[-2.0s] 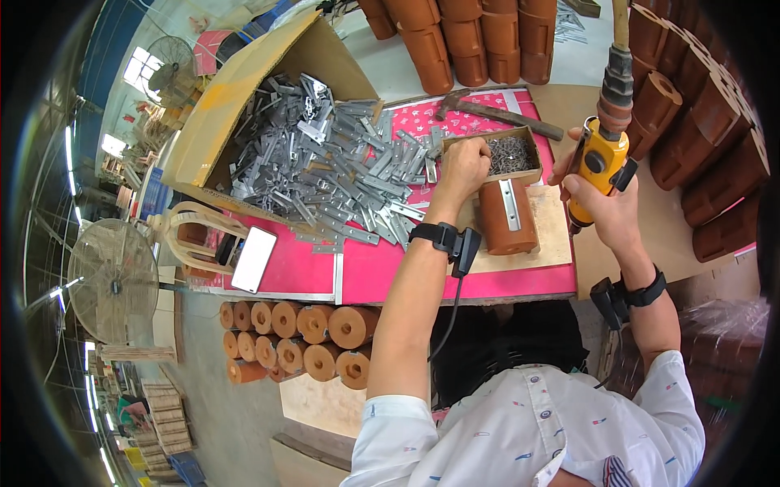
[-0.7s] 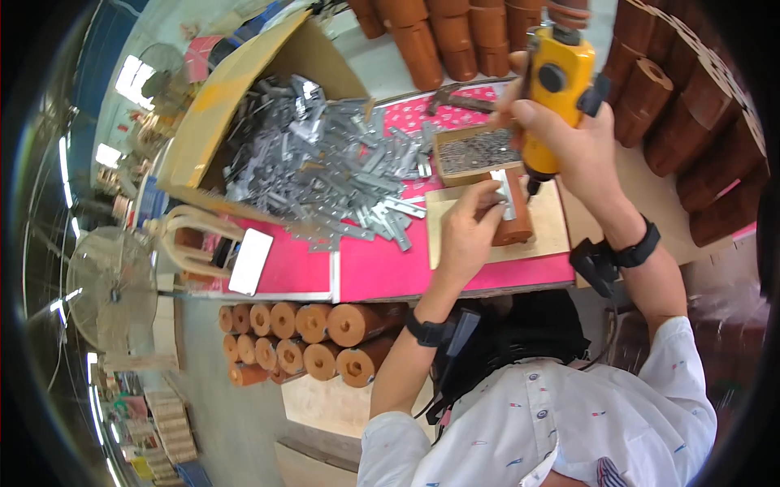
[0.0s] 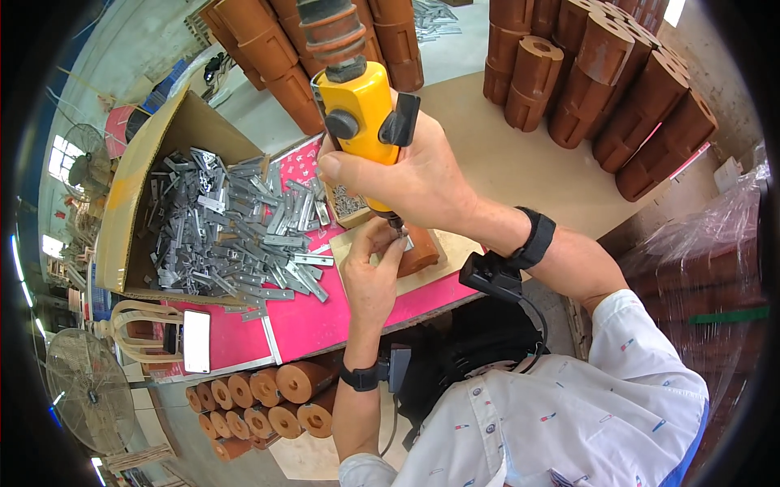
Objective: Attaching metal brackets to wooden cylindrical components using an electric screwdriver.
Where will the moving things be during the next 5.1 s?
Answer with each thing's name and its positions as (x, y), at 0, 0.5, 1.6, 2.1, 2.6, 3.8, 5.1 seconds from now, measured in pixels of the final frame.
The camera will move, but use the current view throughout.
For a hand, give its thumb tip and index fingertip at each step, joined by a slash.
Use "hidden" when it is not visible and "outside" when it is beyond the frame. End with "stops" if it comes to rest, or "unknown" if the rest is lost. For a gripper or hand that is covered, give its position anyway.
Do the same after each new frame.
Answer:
yellow power screwdriver: (362, 122) (396, 131) (350, 112) (341, 117) (339, 126) (381, 130) (375, 123)
brown wooden cylinder: (414, 248) (414, 248) (414, 248) (414, 248) (414, 248) (401, 237) (399, 237)
left hand: (401, 239)/(390, 219) (412, 235)/(400, 209) (381, 220)/(372, 197) (386, 217)/(376, 202) (386, 218)/(374, 210) (432, 265)/(374, 199) (418, 257)/(364, 197)
right hand: (324, 174)/(331, 125) (356, 154)/(347, 105) (312, 151)/(322, 118) (314, 160)/(324, 111) (315, 163)/(327, 122) (345, 157)/(340, 108) (340, 154)/(346, 118)

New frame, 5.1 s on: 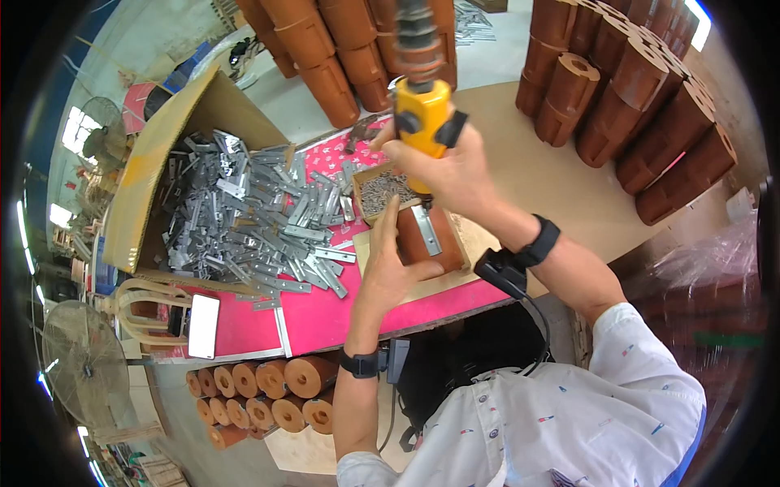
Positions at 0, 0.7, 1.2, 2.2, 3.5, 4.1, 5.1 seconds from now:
yellow power screwdriver: (423, 124) (519, 138) (492, 131) (416, 132) (386, 148) (399, 157) (478, 145)
brown wooden cylinder: (429, 240) (435, 251) (435, 251) (435, 251) (435, 251) (431, 260) (463, 246)
flat metal bracket: (427, 230) (432, 240) (432, 240) (432, 240) (432, 240) hidden (440, 242)
left hand: (443, 261)/(395, 196) (396, 184)/(396, 182) (400, 223)/(397, 215) (428, 248)/(418, 232) (417, 240)/(404, 230) (444, 274)/(405, 216) (442, 270)/(442, 208)
right hand: (385, 151)/(392, 116) (486, 151)/(483, 98) (448, 146)/(443, 134) (378, 185)/(390, 135) (365, 192)/(372, 134) (371, 206)/(385, 136) (455, 190)/(460, 127)

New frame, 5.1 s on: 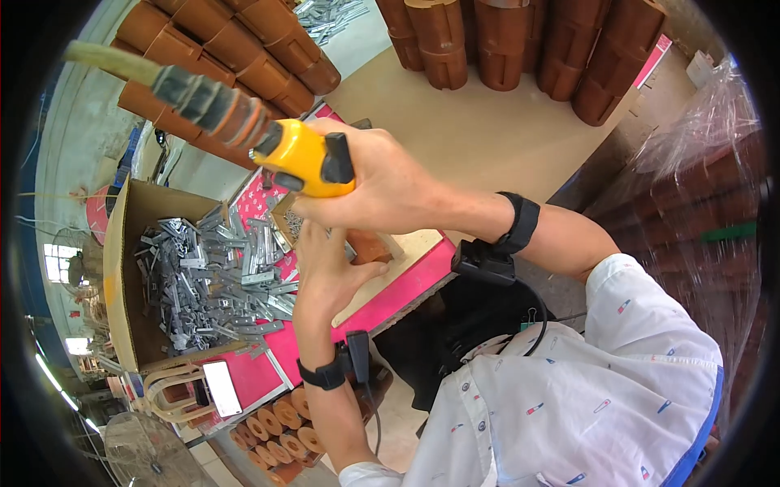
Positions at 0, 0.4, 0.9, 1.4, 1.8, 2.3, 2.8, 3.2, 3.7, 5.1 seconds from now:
yellow power screwdriver: (307, 158) (337, 157) (325, 168) (324, 170) (327, 170) (330, 167) (310, 162) (307, 159) (308, 163) (326, 148)
flat metal bracket: (283, 287) (283, 287) (283, 287) (283, 287) (283, 287) (290, 287) (320, 245) (326, 229) (336, 232) (349, 249)
left hand: (378, 266)/(352, 209) (367, 274)/(336, 218) (372, 285)/(323, 234) (383, 286)/(323, 234) (382, 283)/(319, 231) (297, 290)/(295, 277) (313, 236)/(301, 222) (323, 216)/(313, 203) (332, 220)/(322, 205) (326, 194)/(323, 193)
right hand: (298, 215)/(285, 151) (325, 203)/(312, 147) (311, 218)/(298, 170) (309, 221)/(298, 175) (313, 219)/(299, 170) (316, 217)/(302, 172) (299, 209)/(291, 168) (297, 209)/(290, 167) (298, 213)/(287, 169) (306, 187)/(289, 138)

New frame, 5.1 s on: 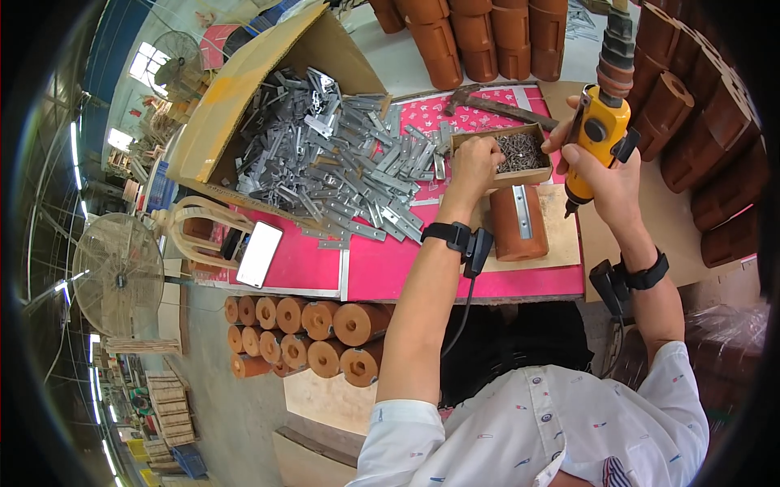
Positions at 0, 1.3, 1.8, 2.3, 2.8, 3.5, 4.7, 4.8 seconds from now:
yellow power screwdriver: (598, 136) (543, 85) (516, 87) (514, 91) (549, 109) (560, 112) (544, 100) (549, 96)
left hand: (500, 157)/(497, 154) (514, 212)/(507, 185) (508, 196)/(499, 186) (509, 195)/(498, 183) (518, 200)/(516, 178) (537, 263)/(512, 179) (502, 224)/(487, 170) (493, 209)/(480, 165)
right hand: (568, 148)/(565, 100) (507, 120)/(519, 84) (491, 115)/(505, 72) (493, 121)/(508, 76) (507, 124)/(517, 100) (517, 121)/(523, 107) (510, 125)/(519, 82) (516, 123)/(524, 80)

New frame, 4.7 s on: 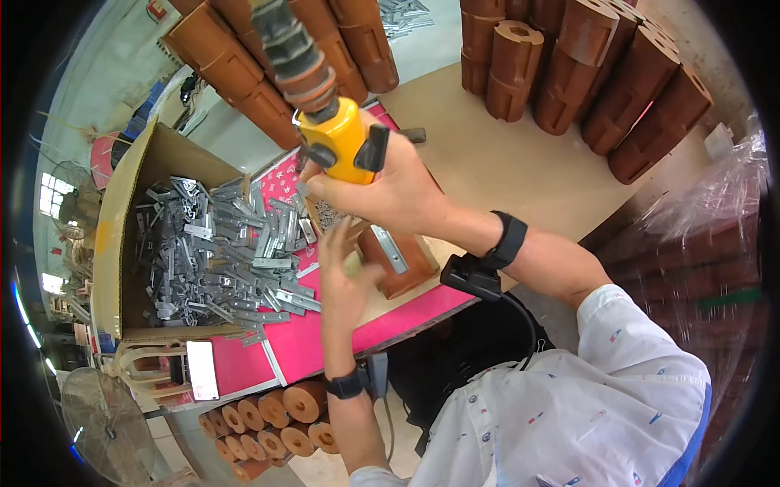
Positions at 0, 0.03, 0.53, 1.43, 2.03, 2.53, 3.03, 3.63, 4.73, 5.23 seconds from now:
yellow power screwdriver: (340, 142) (341, 137) (394, 126) (403, 143) (370, 147) (326, 155) (323, 154) (314, 160) (315, 194) (337, 189)
brown wooden cylinder: (396, 258) (396, 258) (396, 258) (396, 258) (396, 258) (396, 258) (396, 258) (396, 258) (402, 277) (393, 281)
left hand: (382, 263)/(345, 219) (367, 253)/(337, 216) (353, 210)/(351, 211) (338, 196)/(338, 193) (365, 258)/(350, 237) (388, 266)/(373, 248) (386, 264)/(375, 248) (384, 257)/(373, 246) (396, 265)/(373, 249) (418, 284)/(384, 243)
right hand: (311, 193)/(310, 137) (313, 189)/(313, 132) (359, 173)/(362, 123) (368, 169)/(359, 131) (324, 198)/(325, 164) (299, 225)/(302, 163) (297, 228)/(298, 166) (295, 230)/(290, 162) (305, 245)/(304, 175) (317, 245)/(314, 169)

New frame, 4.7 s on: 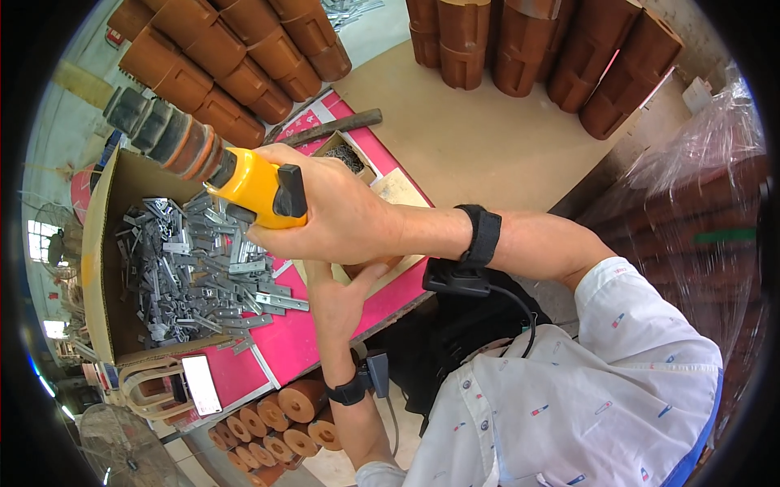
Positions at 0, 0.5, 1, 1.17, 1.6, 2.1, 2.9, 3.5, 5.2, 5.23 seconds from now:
yellow power screwdriver: (261, 189) (280, 180) (287, 179) (278, 190) (304, 128) (357, 128) (352, 143) (348, 136) (338, 130) (333, 130)
brown wooden cylinder: (372, 262) (363, 266) (367, 263) (370, 261) (373, 253) (365, 239) stops
flat metal bracket: (283, 301) (283, 301) (283, 301) (283, 301) (283, 301) (283, 301) (283, 301) (286, 305) (351, 231) (351, 231)
left hand: (364, 250)/(340, 237) (391, 267)/(351, 230) (393, 271)/(333, 224) (386, 270)/(336, 225) (368, 258)/(340, 207) (374, 277)/(337, 212) (360, 282)/(306, 228) (294, 310)/(272, 293) (326, 204)/(317, 192) (322, 204)/(315, 193)
right hand: (258, 242)/(248, 172) (269, 240)/(255, 164) (272, 235)/(263, 161) (270, 241)/(256, 170) (300, 193)/(289, 115) (343, 183)/(332, 113) (330, 186)/(323, 147) (329, 190)/(319, 144) (318, 183)/(313, 137) (316, 185)/(311, 137)

